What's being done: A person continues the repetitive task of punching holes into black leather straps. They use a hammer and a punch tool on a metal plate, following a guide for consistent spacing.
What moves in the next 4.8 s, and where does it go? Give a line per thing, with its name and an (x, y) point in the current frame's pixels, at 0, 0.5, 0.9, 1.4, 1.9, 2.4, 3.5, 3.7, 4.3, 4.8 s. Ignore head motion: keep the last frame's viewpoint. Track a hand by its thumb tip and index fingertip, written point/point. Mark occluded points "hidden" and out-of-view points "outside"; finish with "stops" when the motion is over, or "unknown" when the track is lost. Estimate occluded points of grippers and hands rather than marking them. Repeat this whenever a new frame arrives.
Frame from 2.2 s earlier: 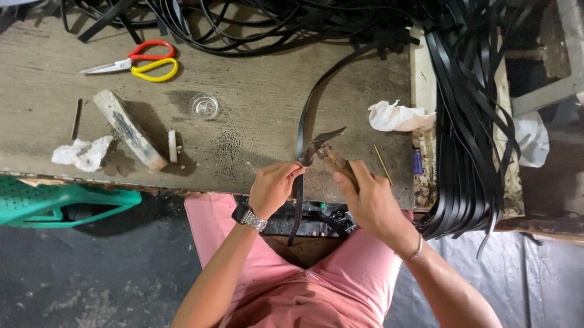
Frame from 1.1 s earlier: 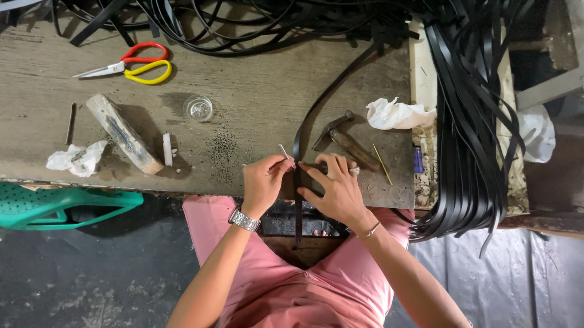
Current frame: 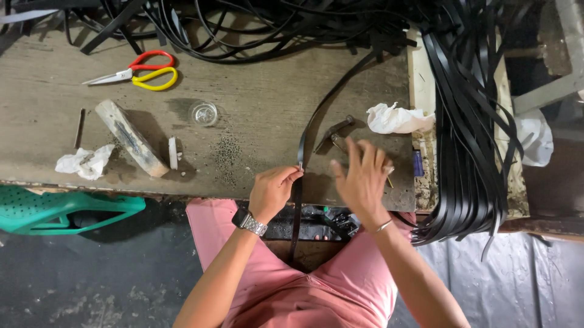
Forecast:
wooden-handled hammer: (342, 144) (343, 166) (348, 169) (345, 149) stops
thin silver hole punch: (300, 169) (302, 171) (303, 169) (304, 169) (270, 154) (272, 160) (285, 166) (285, 165) (288, 161) (291, 155)
black leather strap: (305, 130) (304, 133) (305, 131) (305, 132) (304, 134) (304, 135) (366, 111) (364, 108) (380, 102) (393, 98)
left hand: (301, 172)/(300, 175) (300, 173)/(301, 174) (302, 173)/(301, 176) (301, 173)/(303, 174) (274, 158)/(278, 160) (277, 166)/(279, 166) (290, 170)/(287, 170) (288, 169)/(287, 168) (291, 166)/(288, 167) (297, 161)/(288, 167)
right hand: (336, 163)/(348, 141) (345, 183)/(349, 186) (338, 188)/(346, 189) (346, 160)/(352, 147) (299, 186)/(308, 160) (301, 167)/(303, 161) (345, 144)/(351, 142) (346, 132)/(360, 144) (361, 118)/(378, 134) (376, 113)/(393, 129)

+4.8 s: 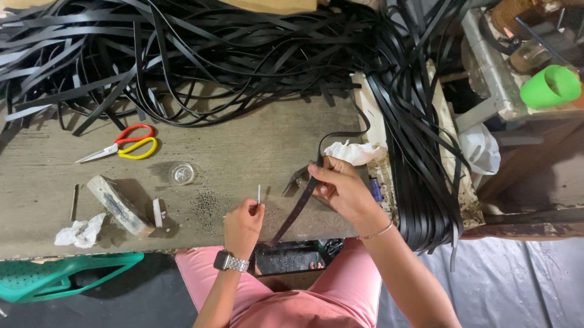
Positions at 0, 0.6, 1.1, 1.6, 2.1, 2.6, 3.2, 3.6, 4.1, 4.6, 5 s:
black leather strap: (320, 153) (360, 176) (350, 201) (252, 2) hidden hidden hidden hidden hidden hidden hidden
black leather strap: hidden hidden hidden hidden hidden hidden (400, 201) (394, 195) (382, 179) (364, 159) (274, 138)
left hand: (265, 204)/(258, 210) (318, 216)/(325, 193) (302, 142)/(316, 132) outside (272, 169)/(280, 154) (354, 237)/(361, 233) (357, 237)/(360, 235) (354, 234)/(354, 236) (353, 240)/(349, 243) (328, 248)/(325, 247) (273, 251)/(277, 252)
right hand: (309, 166)/(324, 177) (349, 209)/(334, 219) (417, 284)/(430, 305) (393, 48)/(392, 35) (408, 197)/(419, 188) (404, 219)/(412, 217) (403, 218)/(405, 216) (396, 214)/(389, 210) (380, 212)/(373, 208) (345, 202)/(339, 201) (268, 151)/(264, 160)

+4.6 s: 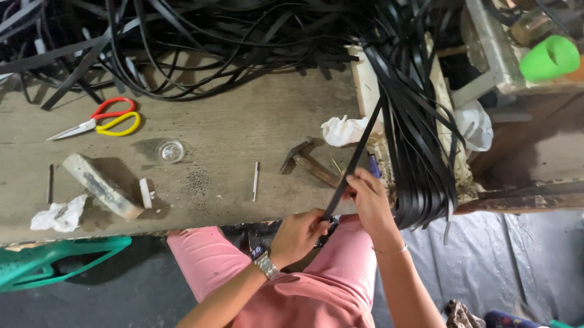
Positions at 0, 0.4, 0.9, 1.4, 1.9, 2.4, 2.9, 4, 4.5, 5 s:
black leather strap: (367, 132) (273, 111) (282, 109) (269, 118) (269, 128) (263, 130) stops
left hand: (332, 223)/(327, 222) (274, 228)/(278, 229) (268, 232)/(282, 232) (275, 228)/(286, 231) (249, 210)/(250, 227) (258, 181)/(253, 188) (252, 176)/(255, 175) (259, 182)/(269, 179) stops
right hand: (348, 176)/(342, 176) (267, 124)/(263, 133) (273, 130)/(282, 132) (268, 158)/(266, 150) (271, 220)/(268, 189) (272, 220)/(269, 186) (268, 217)/(266, 182) stops

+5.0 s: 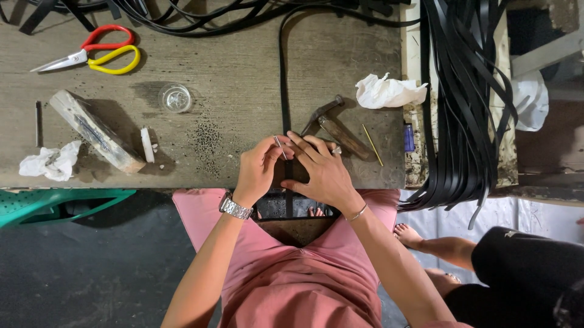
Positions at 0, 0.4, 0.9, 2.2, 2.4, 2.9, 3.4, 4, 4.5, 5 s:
wooden-handled hammer: (337, 130) (337, 130) (337, 130) (337, 130) (337, 130) (337, 130) (337, 130) (337, 130) (335, 129) (324, 166)
thin silver hole punch: (280, 148) (283, 149) (288, 153) (284, 150) (284, 149) (281, 149) (284, 150) (287, 153) (291, 156) (293, 158)
left hand: (279, 145)/(289, 142) (281, 147)/(291, 146) (290, 153)/(296, 157) (286, 150)/(292, 153) (286, 150)/(292, 153) (282, 148)/(290, 151) (285, 150)/(292, 154) (288, 153)/(294, 158) (290, 156)/(296, 160) (291, 159)/(293, 167)
right hand: (280, 184)/(286, 144) (281, 185)/(288, 147) (281, 184)/(287, 145) (280, 185)/(288, 148) (280, 185)/(288, 148) (280, 185)/(286, 145) (280, 186)/(289, 147) (281, 185)/(287, 147) (334, 137)/(345, 127) (326, 181)/(337, 173)

